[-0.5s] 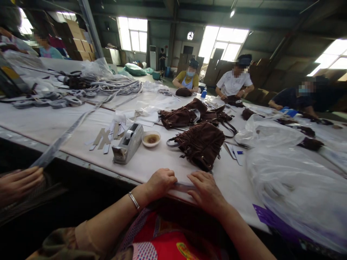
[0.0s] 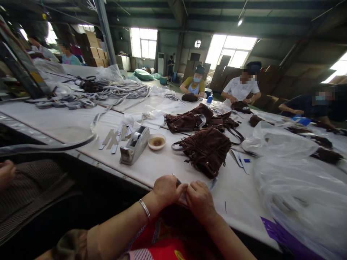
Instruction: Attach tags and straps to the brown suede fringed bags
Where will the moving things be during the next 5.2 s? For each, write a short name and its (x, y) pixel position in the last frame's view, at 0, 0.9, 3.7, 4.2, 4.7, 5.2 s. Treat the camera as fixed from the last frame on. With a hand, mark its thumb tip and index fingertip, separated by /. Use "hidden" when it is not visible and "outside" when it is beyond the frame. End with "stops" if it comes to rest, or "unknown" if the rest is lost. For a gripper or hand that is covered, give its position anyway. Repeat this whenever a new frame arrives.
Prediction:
gray wrapped bag strap: (182, 188) (191, 185) hidden (197, 185) (191, 185) (192, 179)
left hand: (185, 184)/(176, 187) (187, 185)/(183, 187) (190, 183)/(188, 174) (190, 189)/(189, 191) (186, 186)/(190, 189) (194, 192)/(193, 189)
right hand: (187, 190)/(188, 197) (196, 182)/(198, 187) (192, 195)/(192, 195) (203, 190)/(202, 193) (195, 188)/(194, 189) (193, 189)/(194, 192)

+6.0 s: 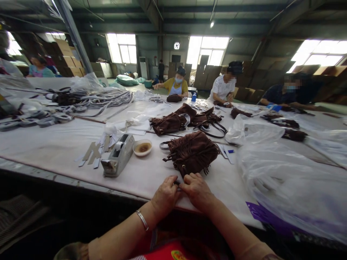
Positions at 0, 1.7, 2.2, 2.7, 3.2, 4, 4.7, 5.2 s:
gray wrapped bag strap: (178, 183) (181, 180) (181, 181) (181, 181) (182, 181) (181, 180) (183, 175) (184, 178)
cardboard paper strip: (223, 151) (223, 151) (223, 152) (223, 154) (230, 152) (223, 170) (198, 197) (191, 192)
left hand: (179, 191)/(180, 188) (177, 186)/(179, 181) (176, 185)/(180, 181) (176, 185)/(179, 181) (177, 186)/(180, 181) (177, 186)/(180, 182) (185, 177)/(184, 180) (185, 181)/(183, 183)
right hand: (182, 189)/(182, 190) (231, 167)/(229, 168) unknown

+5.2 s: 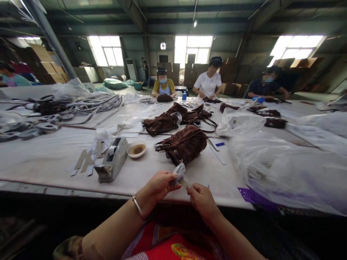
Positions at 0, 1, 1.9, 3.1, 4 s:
brown suede fringed bag: (185, 144) (182, 146) (180, 148) stops
gray wrapped bag strap: (179, 173) (179, 174) (176, 178) (169, 179) (172, 178)
cardboard paper strip: (185, 184) (179, 186) (178, 187) (171, 181) (173, 180)
left hand: (180, 175)/(178, 177) (180, 179)/(177, 187) (175, 184)/(174, 188) (173, 188)/(175, 189) (176, 182)/(175, 189)
right hand: (186, 185)/(189, 195) (177, 176)/(176, 176) (181, 186)/(182, 189) (174, 181)/(172, 187) (174, 174)/(170, 180)

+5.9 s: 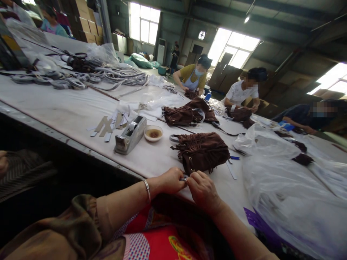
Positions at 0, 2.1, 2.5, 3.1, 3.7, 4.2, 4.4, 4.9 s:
gray wrapped bag strap: (184, 178) hidden hidden (188, 171) (192, 176) stops
cardboard paper strip: (184, 179) hidden hidden (187, 174) (192, 179) stops
right hand: (189, 182)/(188, 186) (113, 151)/(115, 154) (153, 164)/(153, 169) (189, 176)/(190, 186) (193, 178)/(196, 189) (193, 178)/(194, 187) (190, 177)/(193, 186) (193, 181)/(195, 189)

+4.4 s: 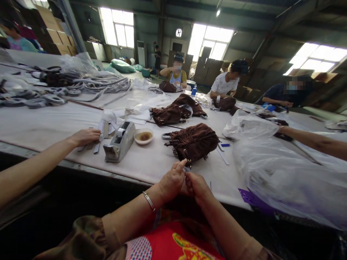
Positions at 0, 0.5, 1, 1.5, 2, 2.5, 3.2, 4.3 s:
gray wrapped bag strap: (186, 170) (185, 171) (187, 170) (187, 169) (189, 171) (196, 173) (223, 171) hidden
cardboard paper strip: (185, 172) (185, 172) (186, 171) (187, 169) (189, 174) (195, 173) hidden hidden
left hand: (183, 176)/(187, 173) (184, 176)/(187, 177) (188, 172)/(186, 180) (192, 171)/(190, 176) (190, 174)/(188, 183) (192, 182)/(194, 178) (191, 161)/(196, 158) (190, 153)/(191, 153)
right hand: (183, 171)/(188, 180) (186, 175)/(190, 182) (188, 174)/(188, 176) (189, 173)/(187, 169) (190, 176)/(190, 176) (196, 172)/(192, 172) (203, 156)/(201, 159) (214, 163)/(209, 164)

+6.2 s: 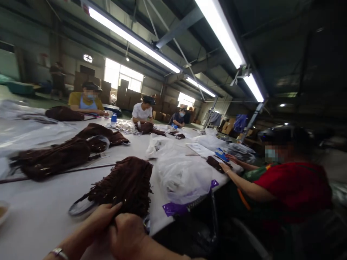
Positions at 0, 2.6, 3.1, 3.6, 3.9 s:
brown suede fringed bag: (126, 186) (117, 194) (122, 193) stops
left hand: (124, 203)/(119, 215) (116, 230)/(110, 246) (117, 203)/(117, 218) unknown
right hand: (111, 228)/(108, 226) (108, 221)/(114, 226) (110, 227)/(114, 232) (112, 239)/(111, 243) (118, 235)/(113, 241)

